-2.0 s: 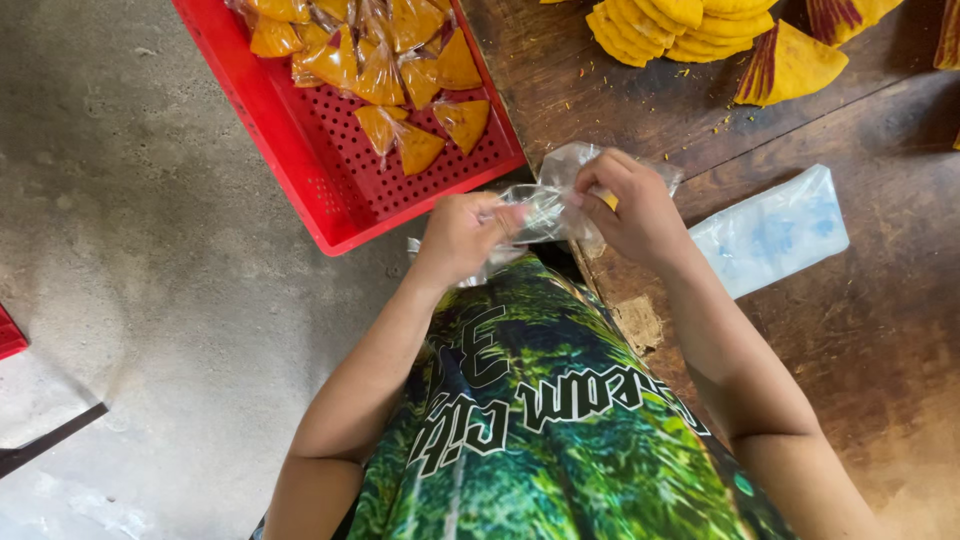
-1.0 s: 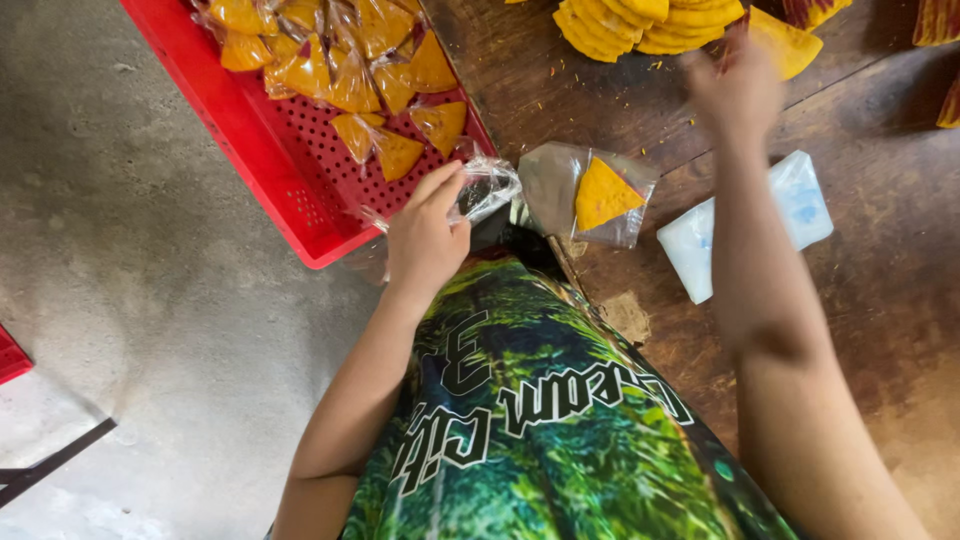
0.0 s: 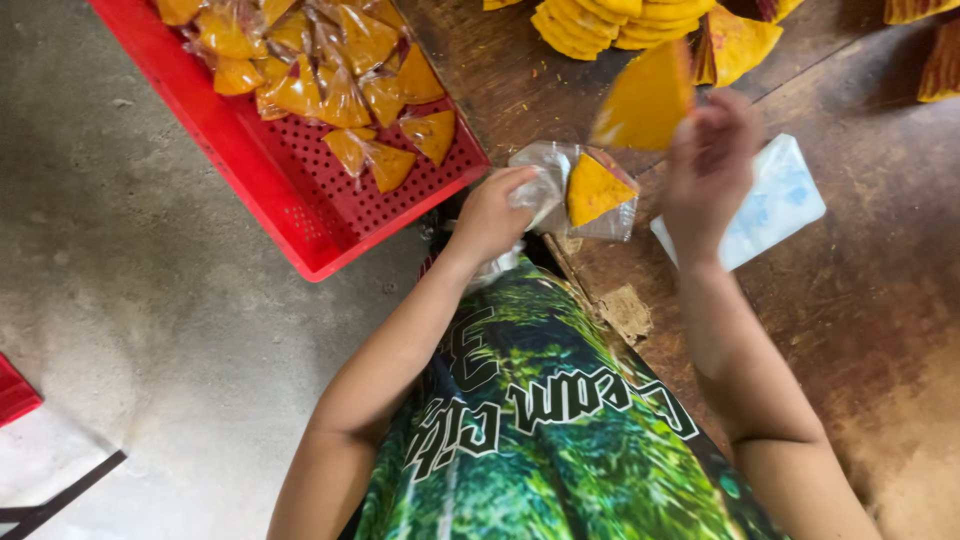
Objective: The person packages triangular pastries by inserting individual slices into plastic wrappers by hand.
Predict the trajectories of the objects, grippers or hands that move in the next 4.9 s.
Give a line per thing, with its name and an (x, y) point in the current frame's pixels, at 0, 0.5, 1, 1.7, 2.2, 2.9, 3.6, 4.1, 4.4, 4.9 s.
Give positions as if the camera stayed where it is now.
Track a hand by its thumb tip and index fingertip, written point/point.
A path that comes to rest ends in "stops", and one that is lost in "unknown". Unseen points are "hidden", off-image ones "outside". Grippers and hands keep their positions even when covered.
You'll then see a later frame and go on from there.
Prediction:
bunch of clear plastic wrappers: (489, 267) (386, 235) (346, 255) (457, 302) (438, 308) (446, 314) (392, 300) (437, 266) (436, 287) (429, 276)
yellow triangular pastry: (648, 102) (472, 202) (489, 246) (518, 307) (485, 271) hidden hidden (392, 137) stops
clear plastic wrapper: (537, 187) (473, 185) (503, 223) (528, 278) (498, 255) (493, 247) (437, 187) (392, 140) stops
clear plastic wrapper: hidden hidden hidden hidden hidden hidden hidden (490, 201) (528, 241) (448, 199)
left hand: (526, 208)/(534, 166) (473, 207)/(472, 145) (478, 237)/(448, 227) (484, 246)/(484, 260) (487, 245)/(490, 233) (497, 260)/(487, 249) (358, 236)/(336, 256) (359, 188)/(362, 200) (476, 229)/(485, 226) (493, 230)/(480, 226)
right hand: (684, 128)/(703, 110) (502, 213)/(491, 180) (520, 225)/(543, 224) (518, 239)/(511, 240) (508, 260)/(506, 253) (479, 226)/(489, 221) (377, 298)/(379, 251) (511, 182)/(506, 179) (517, 209)/(506, 192) (500, 223)/(492, 209)

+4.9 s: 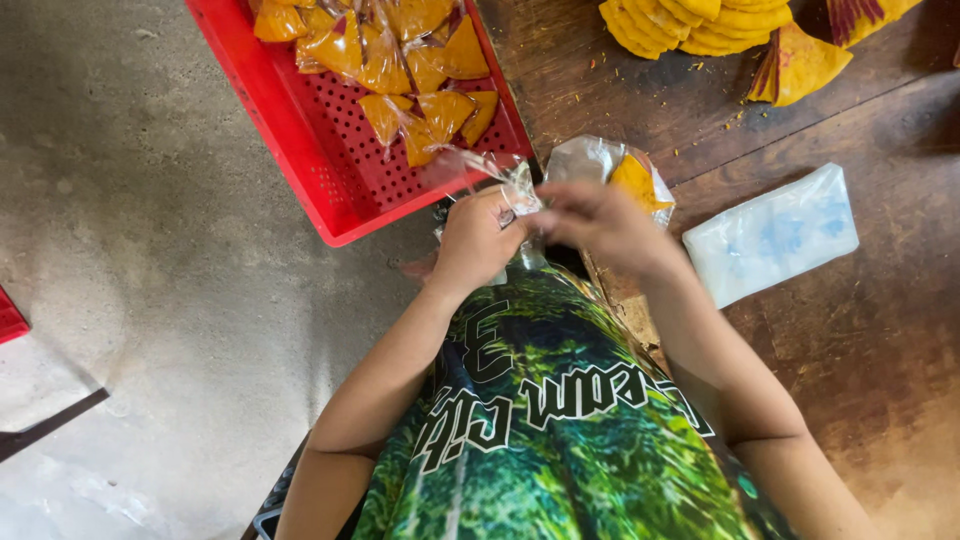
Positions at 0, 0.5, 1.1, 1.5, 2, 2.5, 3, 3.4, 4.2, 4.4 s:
bunch of clear plastic wrappers: (473, 258) (454, 228) (391, 227) (410, 222) (414, 224) (373, 225) (330, 224) (414, 244) (475, 285) (458, 282)
yellow triangular pastry: (810, 63) (810, 63) (779, 42) (796, 55) (531, 195) (476, 166) (524, 205) (557, 233) (527, 253) (538, 274)
clear plastic wrapper: (502, 183) (561, 183) (475, 199) (509, 194) (496, 161) (478, 165) (494, 181) (553, 209) (530, 243) (532, 261)
left hand: (546, 221)/(531, 215) (536, 229)/(554, 228) (448, 206)/(452, 161) (475, 206)/(488, 160) (522, 204)/(531, 142) (465, 198)/(475, 142) (469, 198)/(439, 173) (508, 215)/(510, 186) (515, 220)/(512, 220) (524, 239)/(530, 188)
right hand: (551, 215)/(542, 200) (593, 176)/(589, 149) (740, 67)/(804, 34) (803, 92)/(834, 65) (549, 206)/(543, 163) (516, 240)/(540, 219) (493, 212)/(518, 206) (550, 185)/(540, 157) (554, 236)/(549, 234) (512, 233)/(506, 225)

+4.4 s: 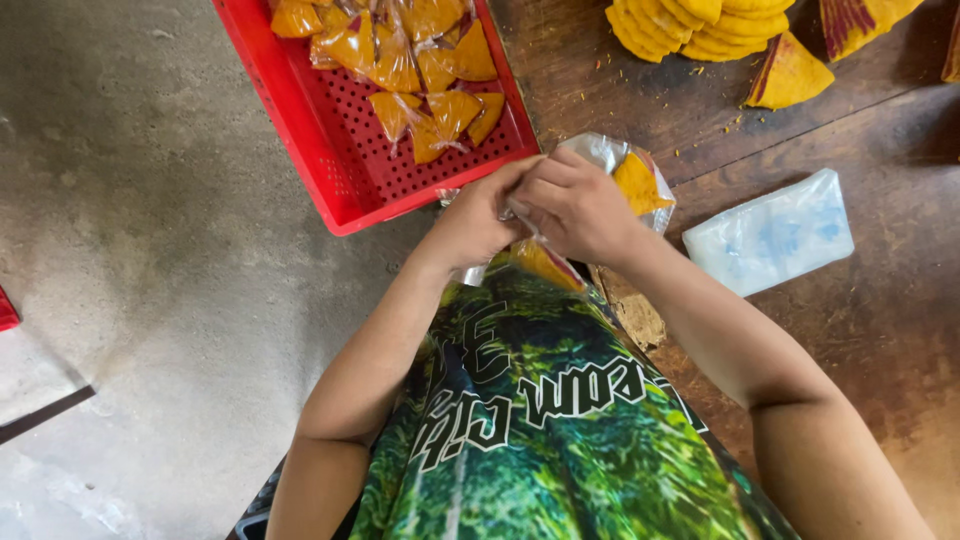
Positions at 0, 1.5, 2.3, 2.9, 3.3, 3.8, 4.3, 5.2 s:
bunch of clear plastic wrappers: (471, 267) (452, 237) (451, 251) (474, 204) (520, 167) (411, 171) (431, 170) (355, 154)
yellow triangular pastry: (546, 266) (311, 60) stops
clear plastic wrapper: (538, 255) (312, 53) stops
yellow triangular pastry: (794, 73) (794, 73) (794, 73) (794, 73) (794, 73) (797, 47) (769, 128) (528, 189)
clear plastic wrapper: hidden hidden (571, 233) (539, 176) (605, 159) (505, 144) (534, 152) (524, 175)
left hand: (538, 225)/(546, 175) (446, 192)/(425, 175) (545, 212)/(531, 217) (576, 203)/(557, 199) (585, 183)/(591, 185) (489, 165)/(498, 120) (512, 167)/(530, 120) (503, 183)/(483, 148)
right hand: (527, 219)/(521, 210) (458, 178)/(475, 190) (585, 176)/(588, 165) (561, 214)/(558, 202) (619, 144)/(637, 122) (751, 71)/(834, 38) (786, 126)/(799, 115) (532, 199)/(566, 199)

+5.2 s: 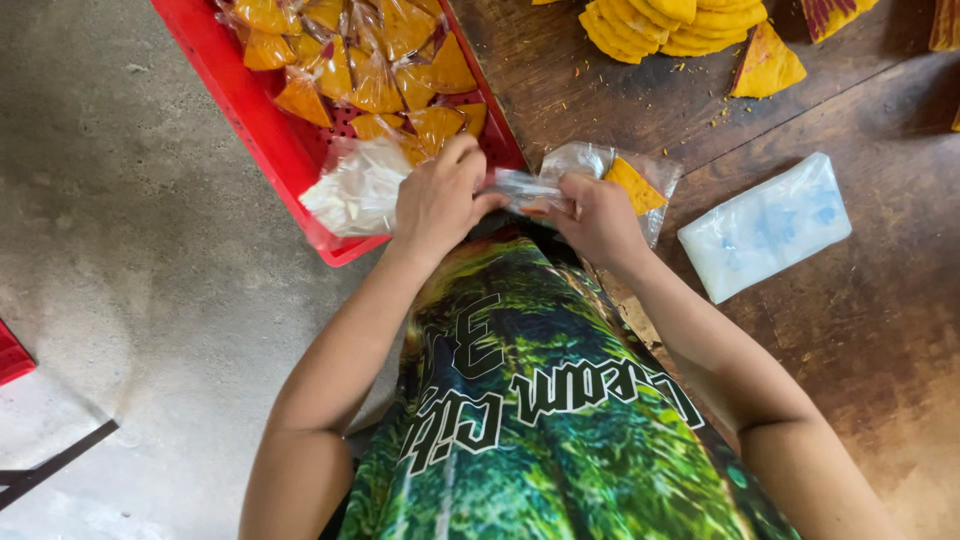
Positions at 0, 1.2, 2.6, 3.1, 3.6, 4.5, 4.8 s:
bunch of clear plastic wrappers: (357, 189) (479, 264) (427, 243) (450, 244) (469, 266) (431, 197) (437, 224)
yellow triangular pastry: (528, 207) (531, 231) hidden (405, 36) stops
clear plastic wrapper: (523, 191) (528, 221) hidden (401, 30) stops
clear plastic wrapper: hidden hidden hidden (538, 197) (569, 202) (543, 166) (555, 170)
left hand: (504, 202)/(480, 170) (534, 211)/(536, 205) (422, 167)/(408, 171) (431, 146)/(455, 138) (537, 211)/(530, 194) (511, 157)/(495, 176) (528, 193)/(549, 179)
right hand: (533, 216)/(567, 212) (558, 228)/(558, 224) (438, 226)/(455, 207) (560, 153)/(566, 147) (581, 161)/(590, 157) (569, 194)/(571, 171) (582, 167)/(582, 140)

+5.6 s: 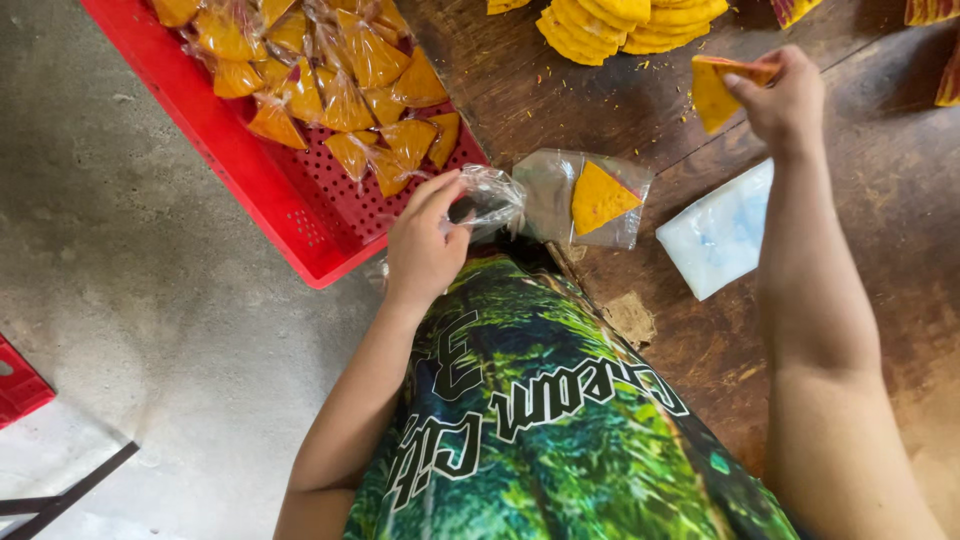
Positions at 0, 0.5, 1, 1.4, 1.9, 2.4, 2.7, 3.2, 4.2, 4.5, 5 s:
bunch of clear plastic wrappers: (390, 270) (413, 275) (354, 257) (347, 261) (443, 325) (398, 322) (363, 273) (371, 304) (445, 320) (397, 324) (380, 282)
yellow triangular pastry: (723, 87) (486, 220) (489, 281) (488, 303) (486, 335) (481, 311) (485, 215) (457, 251) (486, 271) (494, 276) (477, 289)
clear plastic wrapper: (487, 201) (485, 209) (500, 241) (506, 193) (501, 299) (489, 285) (491, 213) (473, 245) (495, 255) (487, 252) (492, 246)
left hand: (453, 225)/(459, 182) (477, 223)/(475, 165) (470, 262)/(447, 243) (470, 234)/(464, 229) (460, 268)/(468, 283) (471, 274)/(469, 198) (467, 260)/(467, 227) (461, 277)/(466, 228) (483, 270)/(470, 264) (474, 259)/(457, 218) (464, 265)/(468, 248)
right hand: (732, 83)/(757, 76) (501, 233)/(501, 211) (510, 262)/(538, 262) (508, 204)/(510, 199) (526, 253)/(518, 255) (456, 262)/(454, 257) (476, 239)/(480, 247) (477, 238)/(480, 245) (462, 254)/(472, 253) (456, 264)/(463, 262) (475, 239)/(470, 245)

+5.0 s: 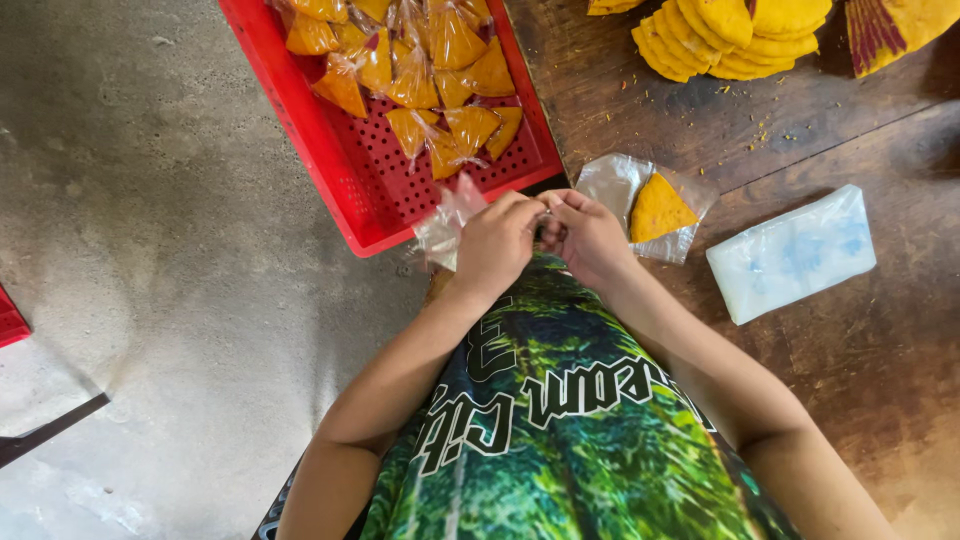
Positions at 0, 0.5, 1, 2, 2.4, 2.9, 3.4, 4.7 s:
bunch of clear plastic wrappers: (447, 225) (396, 229) (444, 215) (474, 254) (519, 278) (461, 214) (495, 209) (525, 211)
yellow triangular pastry: (538, 250) (519, 263) (352, 128) stops
clear plastic wrapper: (545, 219) (518, 253) (357, 125) stops
clear plastic wrapper: hidden hidden hidden (581, 206) (577, 201) (585, 139) (562, 151) (527, 134)
left hand: (533, 221)/(541, 204) (499, 221)/(492, 218) (437, 185)/(410, 154) (544, 209)/(530, 223) (566, 227)/(568, 226) (566, 180)/(542, 189) (593, 183)/(574, 191) (510, 185)/(515, 140)
right hand: (547, 198)/(540, 204) (508, 210)/(505, 216) (457, 202)/(468, 199) (594, 172)/(594, 165) (592, 173)/(593, 155) (622, 172)/(619, 171) (596, 176)/(592, 165) unknown

